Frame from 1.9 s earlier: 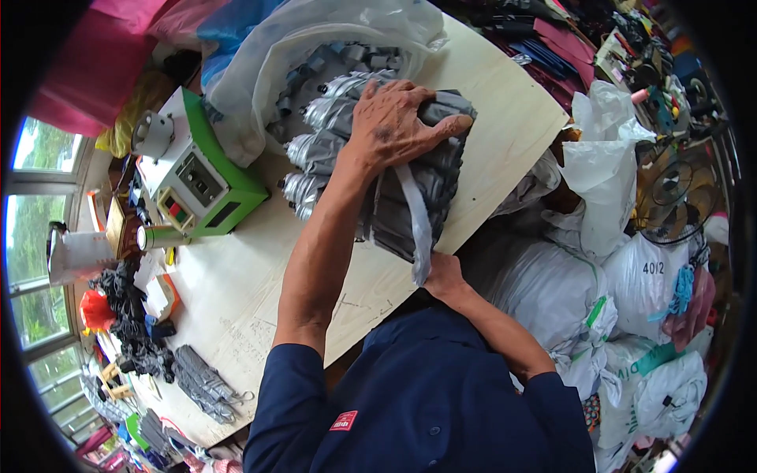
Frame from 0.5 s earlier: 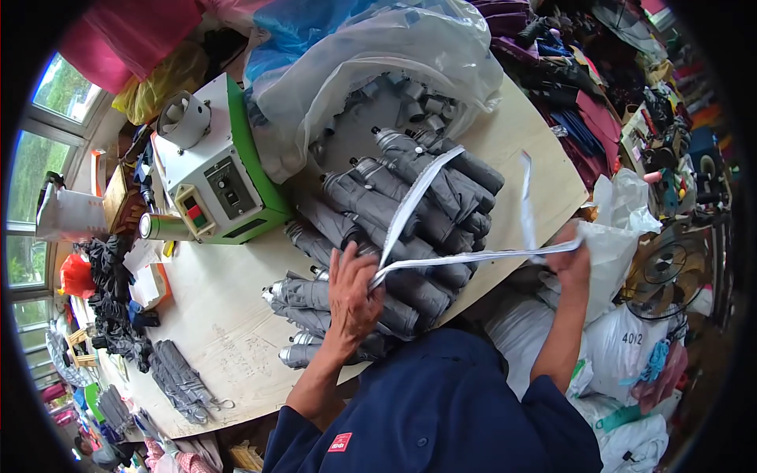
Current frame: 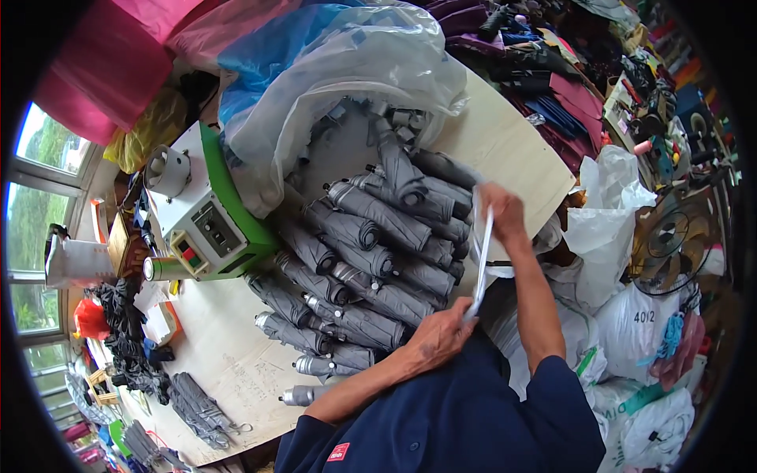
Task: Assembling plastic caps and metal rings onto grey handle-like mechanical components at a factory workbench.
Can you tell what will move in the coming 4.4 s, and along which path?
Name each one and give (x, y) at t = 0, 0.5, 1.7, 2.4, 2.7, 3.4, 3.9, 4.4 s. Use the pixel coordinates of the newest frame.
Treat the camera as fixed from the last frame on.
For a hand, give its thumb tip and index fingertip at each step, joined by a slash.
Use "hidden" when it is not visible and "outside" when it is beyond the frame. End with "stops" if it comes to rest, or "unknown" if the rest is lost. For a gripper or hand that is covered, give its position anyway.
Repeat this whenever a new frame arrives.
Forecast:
white fabric tie strip: (483, 260) (501, 312) (498, 382) (468, 404) (467, 393) (331, 464) (320, 456) (298, 472)
left hand: (472, 322)/(470, 308) (461, 354)/(460, 347) (350, 383)/(350, 359) (472, 420)/(463, 375) (492, 423)/(488, 419) (295, 463)/(297, 461) (329, 458)/(338, 451) (327, 466)/(328, 468)
right hand: (482, 204)/(483, 200) (535, 271)/(530, 288) (602, 397)/(600, 403) (467, 408)/(476, 406) (460, 392)/(438, 359) (397, 405)/(406, 399) (260, 442)/(274, 449) (332, 440)/(333, 429)

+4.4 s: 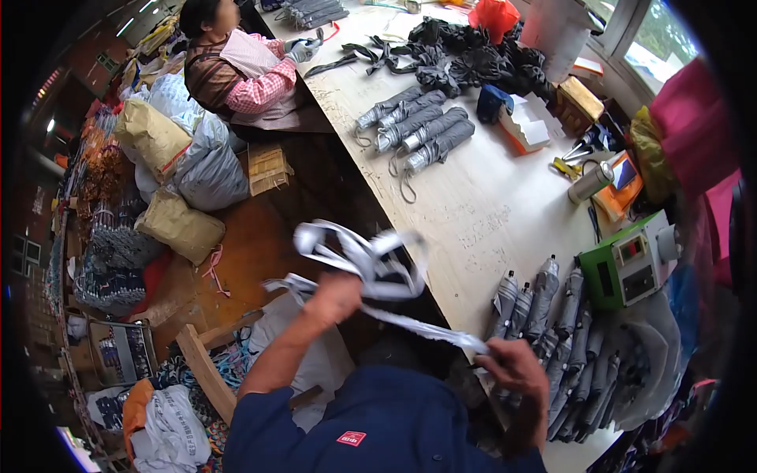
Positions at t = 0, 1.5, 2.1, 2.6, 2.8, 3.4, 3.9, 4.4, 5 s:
white fabric tie strip: (367, 266) (324, 138) (415, 107) (430, 9) outside hidden hidden hidden hidden
grey folded umbrella: hidden hidden hidden hidden hidden hidden hidden (392, 326) (387, 312)
left hand: (359, 299)/(352, 297) (332, 148)/(332, 129) (414, 124)/(421, 123) (423, 29)/(430, 20) (435, 3)/outside (473, 175)/(500, 184) (451, 339)/(471, 352) (466, 326)/(496, 328) (465, 298)/(485, 306)
right hand: (478, 363)/(488, 364) (329, 124)/(339, 110) (424, 99)/(422, 113) (458, 214)/(470, 220) (422, 260)/(445, 264) (426, 234)/(435, 237) (414, 211)/(409, 212) (376, 316)/(370, 310) (388, 315)/(374, 314)

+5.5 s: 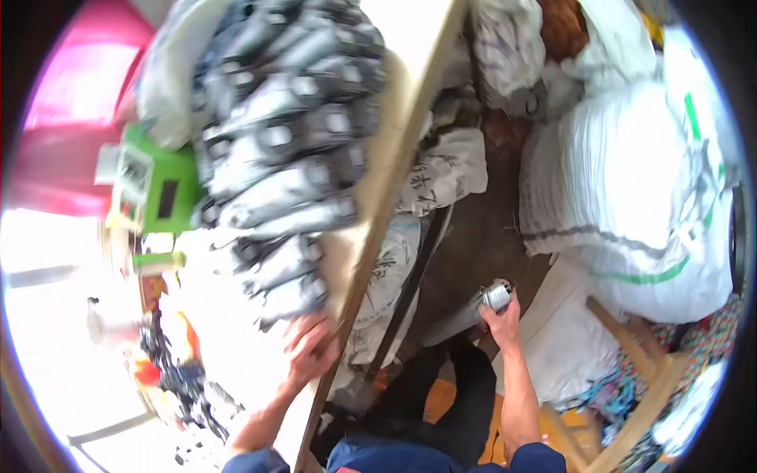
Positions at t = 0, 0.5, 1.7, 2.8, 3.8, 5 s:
grey folded umbrella: (464, 317) (345, 391) (209, 342) hidden hidden (200, 324)
large white and blue plastic bag: (177, 65) (177, 65) (177, 65) (182, 27) (210, 59) (125, 38)
left hand: (328, 337)/(327, 323) (335, 334)/(321, 318) (233, 323)/(231, 323) (139, 78)/(133, 100) (131, 94)/(137, 103) (73, 119)/(72, 117)
right hand: (481, 305)/(496, 285) (386, 381)/(389, 333) (173, 223)/(173, 205) (216, 1)/(219, 0) outside unknown

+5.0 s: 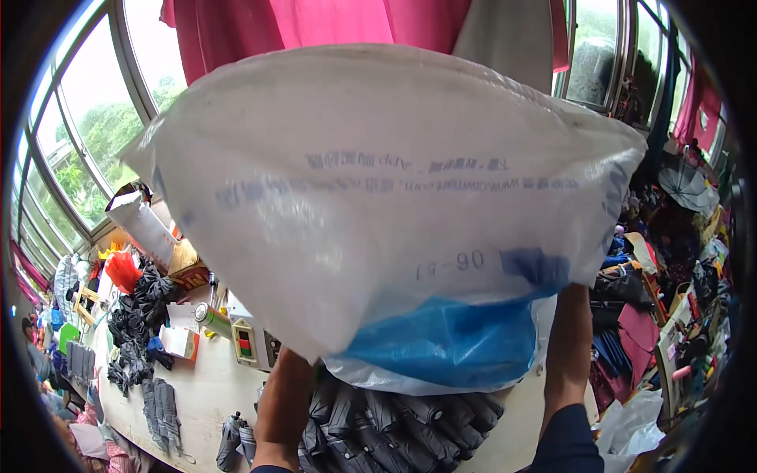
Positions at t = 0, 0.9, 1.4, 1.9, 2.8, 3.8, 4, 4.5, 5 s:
large white and blue plastic bag: (402, 225) (395, 302) (363, 238) (411, 250) (409, 250) (410, 255) (401, 249) (388, 254) (388, 254)
left hand: (270, 235)/(272, 220) (247, 221)/(251, 206) (236, 200)/(242, 185) (285, 194)/(281, 184) (390, 295)/(380, 248) (388, 278)/(381, 255) (382, 284)/(373, 263) (215, 435)/(203, 431) (244, 426)/(231, 418)
right hand: (617, 91)/(605, 76) (566, 197)/(558, 171) (591, 262)/(590, 236) (547, 176)/(548, 168) (443, 247)/(433, 239) (442, 245)/(443, 236) (429, 282)/(427, 271) (475, 373)/(476, 356) outside

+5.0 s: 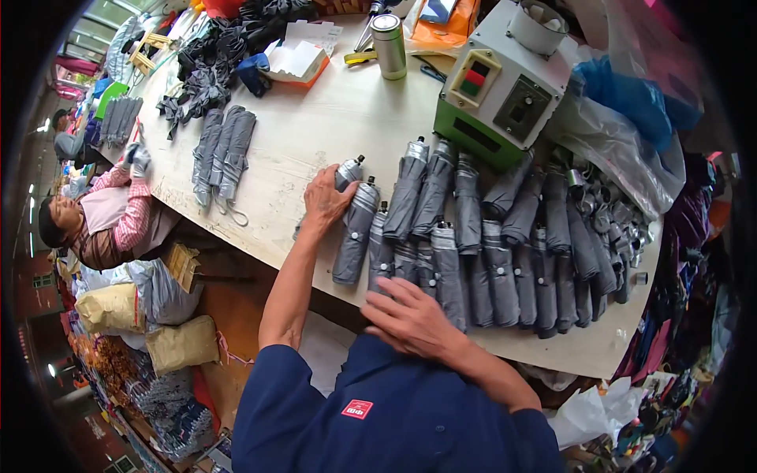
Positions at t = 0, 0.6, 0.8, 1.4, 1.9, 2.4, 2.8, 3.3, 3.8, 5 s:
grey folded umbrella: (331, 195) (348, 271) (379, 278) (414, 268) (404, 251) (400, 250) (405, 256) (390, 264) (404, 271) (413, 283)
silver handle cap with wrist loop: hidden hidden hidden hidden hidden (578, 212) (589, 220) (561, 202) (460, 218) (577, 170)
left hand: (354, 182)/(336, 167) (377, 264)/(390, 240) (399, 286)/(410, 264) (446, 280)/(436, 274) (408, 220)/(432, 209) (410, 203)/(425, 213) (431, 221)/(428, 246) (455, 215)/(439, 239) (460, 234)/(463, 232) (464, 241)/(432, 275)
right hand: (376, 328)/(369, 306) (388, 236)/(385, 224) (410, 263)/(409, 254) (597, 180)/(593, 181) (571, 193)/(574, 181) (583, 214)/(590, 200) (609, 225)/(592, 202) (588, 212)/(565, 183) (470, 240)/(474, 201) (592, 202)/(595, 142)

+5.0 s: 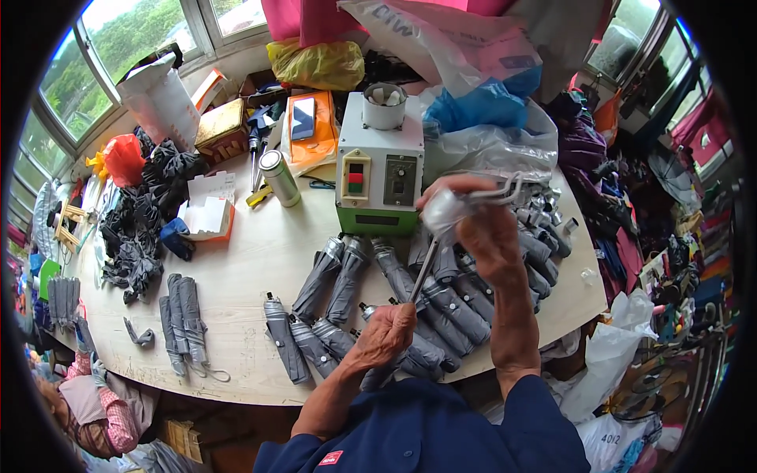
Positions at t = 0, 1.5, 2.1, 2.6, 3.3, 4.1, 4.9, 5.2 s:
grey folded umbrella: (388, 349) (348, 375) (332, 381) (331, 387) (325, 397) (358, 386) (401, 415) (364, 372)
silver handle cap with wrist loop: (444, 210) (445, 259) (428, 295) (432, 321) (430, 326) (475, 327) (557, 420) (511, 282)
left hand: (406, 301)/(399, 338) (384, 326)/(374, 350) (375, 350)/(366, 363) (371, 362)/(351, 380) (373, 368)/(357, 389) (390, 351)/(374, 369) (443, 419)/(429, 404) (456, 337)/(443, 347)
right hand: (462, 222)/(447, 184) (475, 273)/(497, 243) (414, 313)/(406, 307) (411, 344)/(402, 328) (417, 344)/(405, 333) (433, 303)/(416, 266) (633, 366)/(610, 381) (514, 292)/(521, 288)

